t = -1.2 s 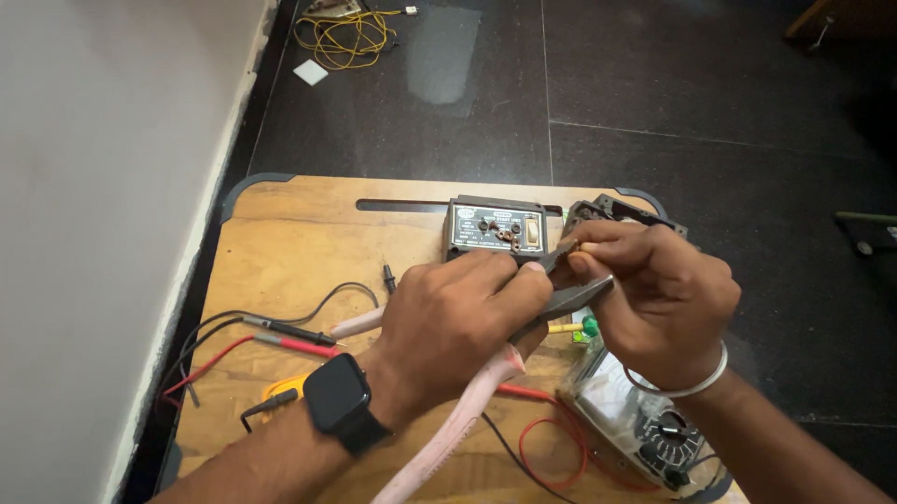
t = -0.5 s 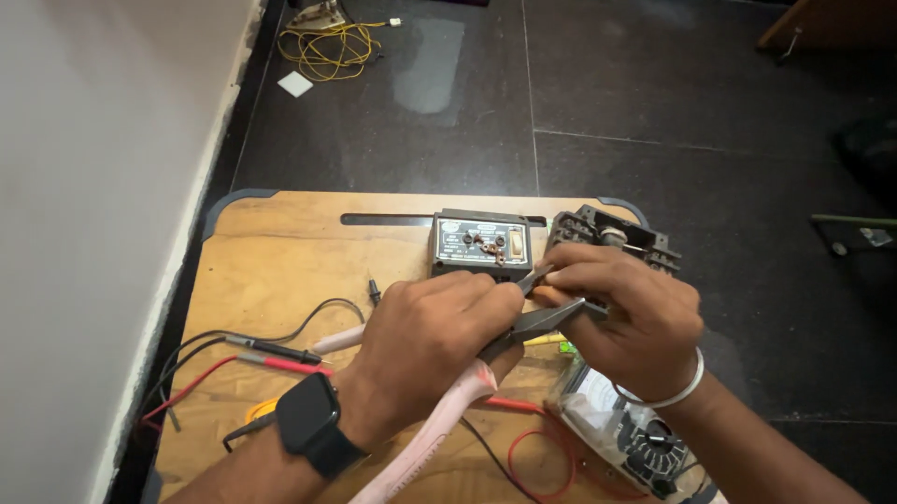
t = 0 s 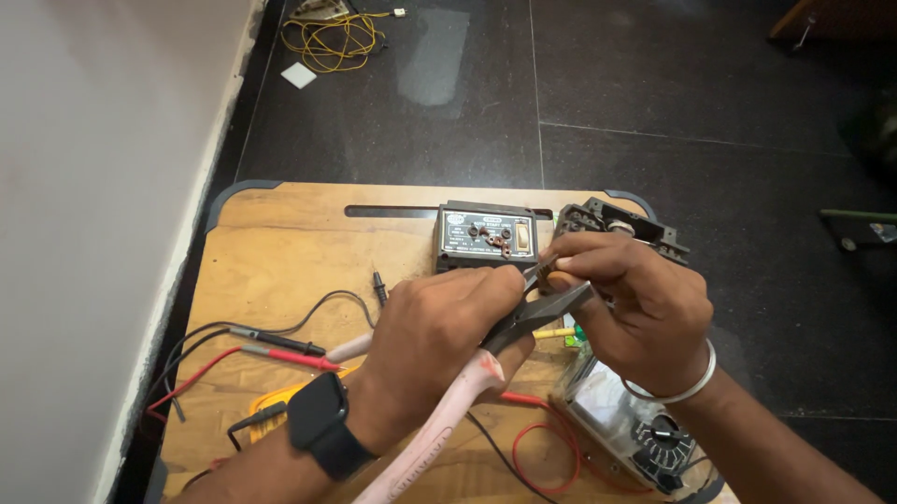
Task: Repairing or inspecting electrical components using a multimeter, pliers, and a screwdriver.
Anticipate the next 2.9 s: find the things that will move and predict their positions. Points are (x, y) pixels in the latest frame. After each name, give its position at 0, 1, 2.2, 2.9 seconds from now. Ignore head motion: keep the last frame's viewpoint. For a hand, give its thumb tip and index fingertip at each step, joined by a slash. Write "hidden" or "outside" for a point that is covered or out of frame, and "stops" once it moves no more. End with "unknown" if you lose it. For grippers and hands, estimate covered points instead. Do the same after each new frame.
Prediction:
right hand: (558, 278)/(563, 261) (552, 276)/(556, 258) (553, 266)/(558, 249) (560, 260)/(563, 252)

